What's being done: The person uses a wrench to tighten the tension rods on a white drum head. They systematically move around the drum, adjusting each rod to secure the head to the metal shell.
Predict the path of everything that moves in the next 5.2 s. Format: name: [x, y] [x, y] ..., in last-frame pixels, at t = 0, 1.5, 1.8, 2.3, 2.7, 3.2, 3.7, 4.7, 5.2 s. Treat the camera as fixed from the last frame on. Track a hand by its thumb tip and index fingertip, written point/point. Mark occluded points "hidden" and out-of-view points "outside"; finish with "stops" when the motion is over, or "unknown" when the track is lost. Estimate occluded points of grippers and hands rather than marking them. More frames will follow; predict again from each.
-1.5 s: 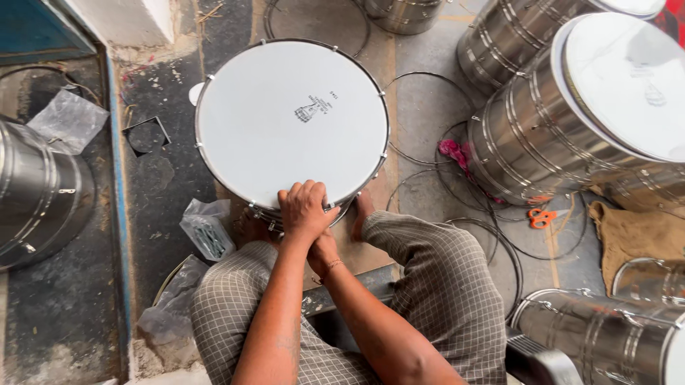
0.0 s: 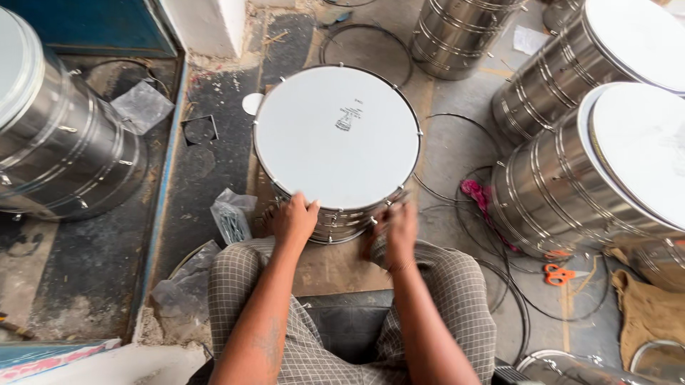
small metal wrench: hidden [331, 246] [337, 248] [347, 250] hidden hidden hidden hidden [335, 244]
left hand: [323, 202]/[309, 204] [353, 221]/[340, 210] [355, 222]/[342, 210] [355, 221]/[342, 210] [355, 221]/[342, 209] [357, 220]/[343, 209] [354, 223]/[341, 212] [358, 221]/[345, 211] [358, 218]/[345, 208]
right hand: [393, 206]/[390, 201] [323, 248]/[323, 242] [334, 241]/[328, 242] [346, 254]/[345, 251] [333, 247]/[329, 240] [350, 258]/[348, 255] [349, 248]/[343, 247] [362, 241]/[359, 242] [331, 248]/[330, 242]

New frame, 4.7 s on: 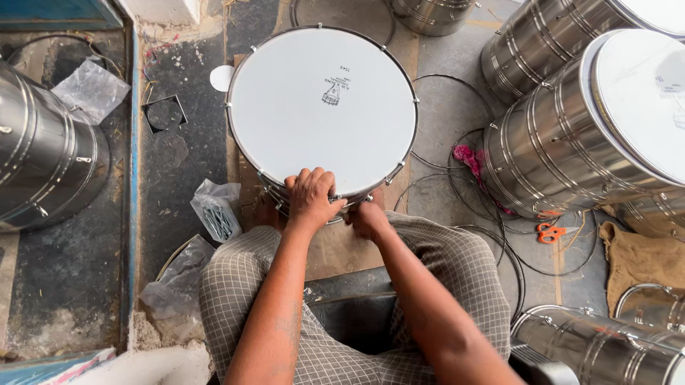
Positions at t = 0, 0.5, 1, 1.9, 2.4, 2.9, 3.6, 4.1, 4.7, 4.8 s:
small metal wrench: hidden [322, 227] hidden hidden hidden hidden [338, 229] [334, 230] [328, 231] [319, 228]
right hand: [349, 220]/[346, 220] [317, 232]/[316, 225] [361, 220]/[354, 218] [314, 223]/[318, 218] [348, 219]/[350, 223] [314, 218]/[310, 214] [338, 233]/[338, 235] [316, 220]/[309, 218] [322, 238]/[321, 238] [313, 230]/[310, 230]

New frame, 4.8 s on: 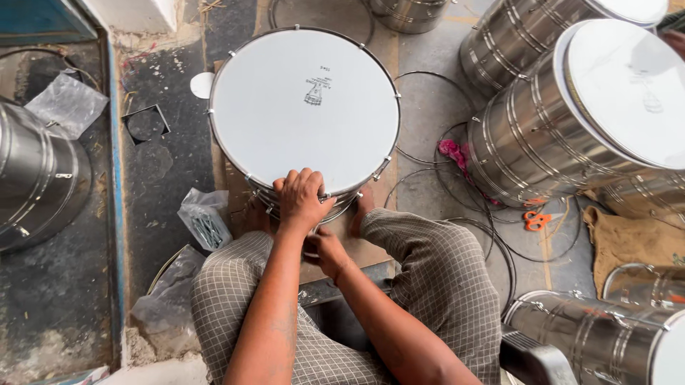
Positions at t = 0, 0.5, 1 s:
small metal wrench: [314, 231] [341, 216] [318, 230]
right hand: [307, 233]/[305, 233] [332, 219]/[330, 229] [315, 234]/[312, 234]

